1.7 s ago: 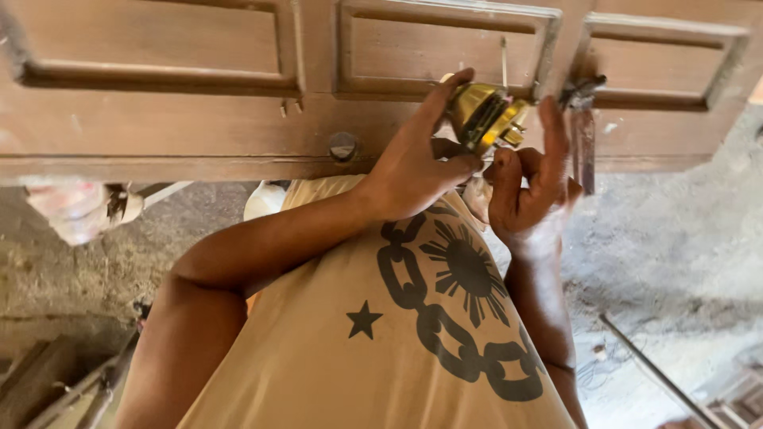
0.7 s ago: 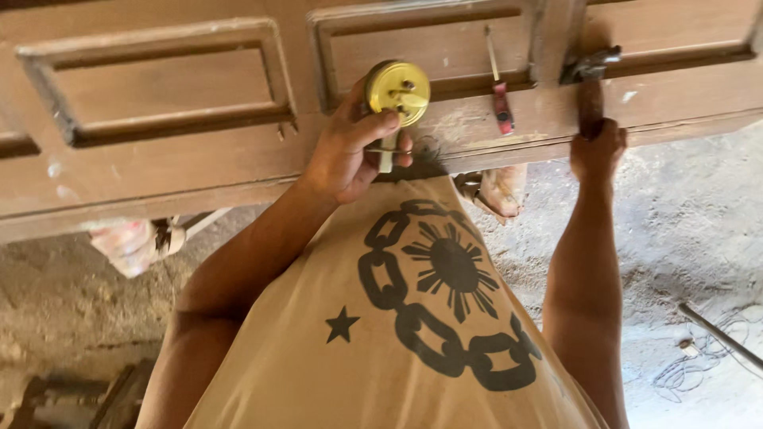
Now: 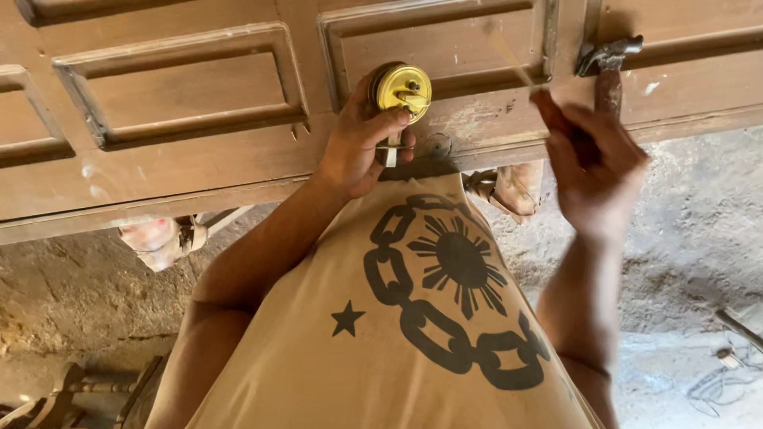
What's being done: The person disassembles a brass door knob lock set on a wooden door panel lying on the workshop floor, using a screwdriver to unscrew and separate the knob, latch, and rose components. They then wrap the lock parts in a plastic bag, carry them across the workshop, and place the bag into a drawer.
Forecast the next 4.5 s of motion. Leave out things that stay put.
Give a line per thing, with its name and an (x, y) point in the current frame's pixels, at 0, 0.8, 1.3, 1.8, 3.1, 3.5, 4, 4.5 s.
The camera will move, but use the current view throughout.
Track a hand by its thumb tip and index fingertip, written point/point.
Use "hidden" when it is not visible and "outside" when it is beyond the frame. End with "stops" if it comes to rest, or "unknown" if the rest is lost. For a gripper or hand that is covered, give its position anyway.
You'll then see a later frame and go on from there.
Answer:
brass door knob lock set: (401, 95) (408, 89) (419, 86) (428, 86) (428, 72) (421, 69) (387, 78) (379, 74)
red-handled screwdriver: (541, 98) (507, 161) (519, 160) (529, 160) (540, 147) (532, 146) (490, 149) (480, 154)
left hand: (405, 115)/(400, 76) (415, 115)/(394, 61) (427, 111)/(404, 57) (436, 109)/(412, 56) (441, 102)/(412, 32) (434, 100)/(400, 29) (407, 104)/(372, 36) (394, 103)/(353, 29)
right hand: (559, 131)/(564, 113) (540, 180)/(544, 161) (554, 183)/(557, 163) (562, 183)/(569, 165) (576, 175)/(654, 131) (581, 151)/(601, 135) (526, 172)/(544, 147) (515, 183)/(539, 157)

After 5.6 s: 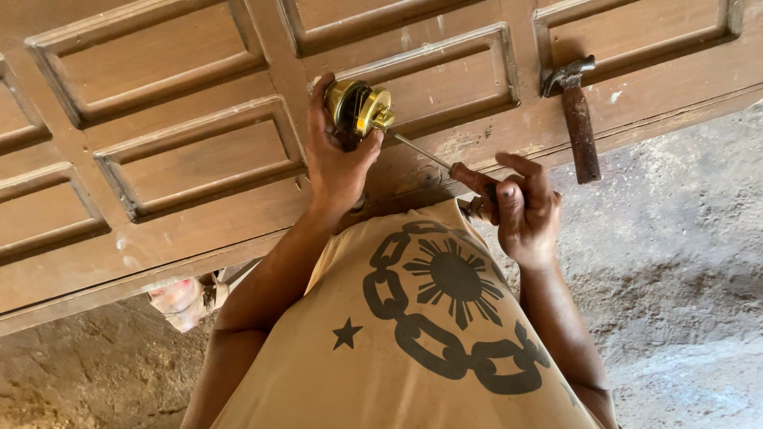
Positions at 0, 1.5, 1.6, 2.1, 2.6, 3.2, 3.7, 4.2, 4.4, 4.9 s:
brass door knob lock set: (359, 108) (316, 89) (326, 103) (362, 151) (347, 144) (353, 143) (358, 142) (360, 143) (359, 143) (357, 137)
red-handled screwdriver: (457, 172) (462, 228) (444, 218) (439, 213) (432, 209) (438, 209) (439, 206) (444, 204) stops
left hand: (376, 131)/(328, 73) (338, 110)/(326, 76) (341, 123)/(328, 86) (376, 174)/(346, 117) (364, 167)/(330, 109) (369, 167)/(335, 110) (372, 165)/(340, 110) (376, 166)/(347, 113) (376, 164)/(343, 111) (374, 160)/(335, 103)
right hand: (492, 184)/(504, 151) (466, 237)/(499, 218) (452, 232)/(488, 205) (465, 227)/(492, 204) (463, 220)/(493, 191) (455, 234)/(493, 198) (458, 225)/(506, 185) (486, 216)/(499, 184) (466, 228)/(499, 194) (472, 224)/(509, 198)

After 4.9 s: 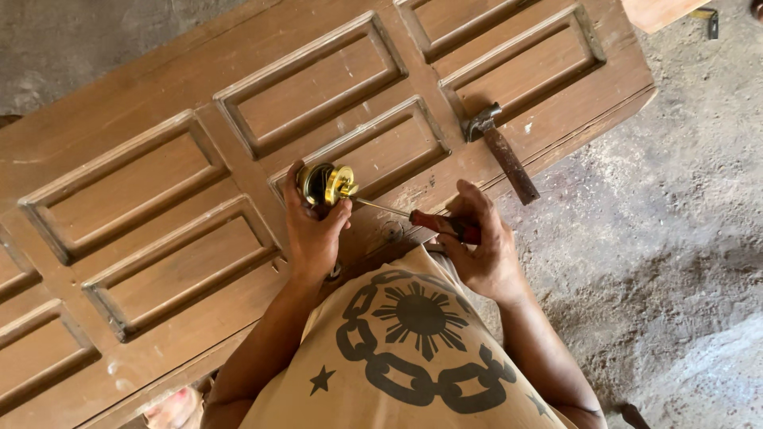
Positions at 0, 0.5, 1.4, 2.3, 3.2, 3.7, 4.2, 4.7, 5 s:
brass door knob lock set: (325, 185) (326, 183) (321, 186) (325, 189) (315, 187) (317, 189) (282, 195) (300, 234) (331, 254)
red-handled screwdriver: (416, 218) (397, 211) (383, 208) (393, 216) (372, 211) (363, 216) (339, 212) (356, 235) (395, 260)
left hand: (345, 200)/(300, 161) (345, 201)/(302, 161) (342, 202)/(301, 163) (343, 202)/(303, 166) (334, 204)/(292, 166) (336, 203)/(293, 167) (300, 207)/(255, 186) (320, 242)/(274, 230) (350, 259)/(305, 249)
right hand: (444, 229)/(465, 192) (449, 222)/(457, 184) (439, 226)/(434, 191) (429, 237)/(439, 193) (425, 229)/(460, 173) (425, 211)/(447, 164) (401, 206)/(396, 165) (406, 203)/(388, 182) (422, 224)/(417, 198)

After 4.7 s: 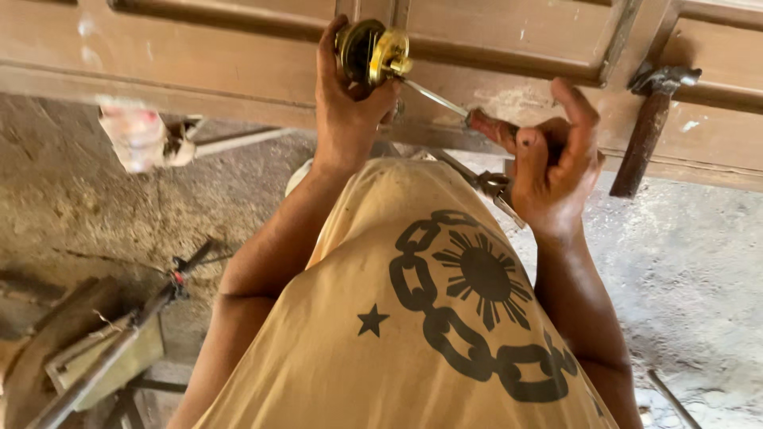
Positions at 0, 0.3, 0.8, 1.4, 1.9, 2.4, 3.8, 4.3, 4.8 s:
brass door knob lock set: (373, 55) (394, 114) (377, 143) (298, 54) (281, 11) outside (228, 30) (209, 11) (211, 89)
red-handled screwdriver: (475, 119) (505, 173) (479, 181) (360, 81) (347, 69) (416, 39) (387, 49) stops
left hand: (391, 87)/(341, 18) (414, 140)/(366, 80) (380, 159)/(349, 118) (301, 55)/(288, 27) (289, 37)/outside outside (194, 12)/(256, 16) outside/(251, 5) (174, 79)/(243, 74)
right hand: (543, 126)/(563, 77) (548, 171)/(599, 136) (542, 166)/(571, 121) (407, 82)/(419, 23) (373, 76)/(377, 67) (417, 61)/(429, 53) (272, 53)/(273, 46) (518, 116)/(524, 110) (436, 86)/(445, 66)

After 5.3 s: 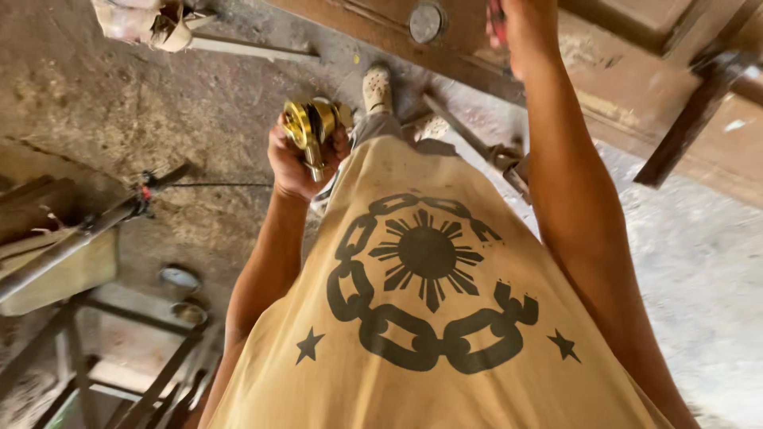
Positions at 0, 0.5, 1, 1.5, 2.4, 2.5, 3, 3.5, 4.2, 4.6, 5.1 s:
brass door knob lock set: (311, 125) (347, 60) (384, 117) (372, 129) (297, 18) (292, 20) outside outside outside outside outside
red-handled screwdriver: outside (514, 25) outside (602, 4) outside outside outside hidden hidden hidden hidden
left hand: (285, 116)/(325, 104) (323, 45)/(360, 43) (352, 109)/(388, 89) (348, 131)/(374, 112) (260, 16)/outside (257, 13)/outside outside outside outside outside outside

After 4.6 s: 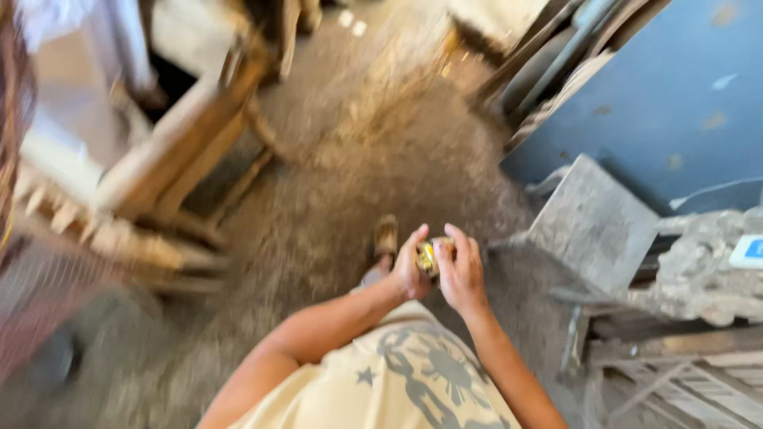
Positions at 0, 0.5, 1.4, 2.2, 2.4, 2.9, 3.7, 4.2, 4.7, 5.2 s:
brass door knob lock set: (433, 256) (490, 105) (495, 93) (499, 35) (501, 26) (508, 115) outside outside outside outside
white plastic bag: hidden hidden outside outside (613, 25) (530, 215) outside outside outside outside
left hand: (425, 225)/(452, 239) (479, 88)/(504, 104) (470, 80)/(495, 86) (491, 10)/(510, 32) outside/(525, 26) (529, 102)/(526, 135) outside outside outside outside
right hand: (443, 244)/(450, 227) (508, 78)/(521, 66) outside outside outside (598, 210)/(592, 211) outside outside outside outside

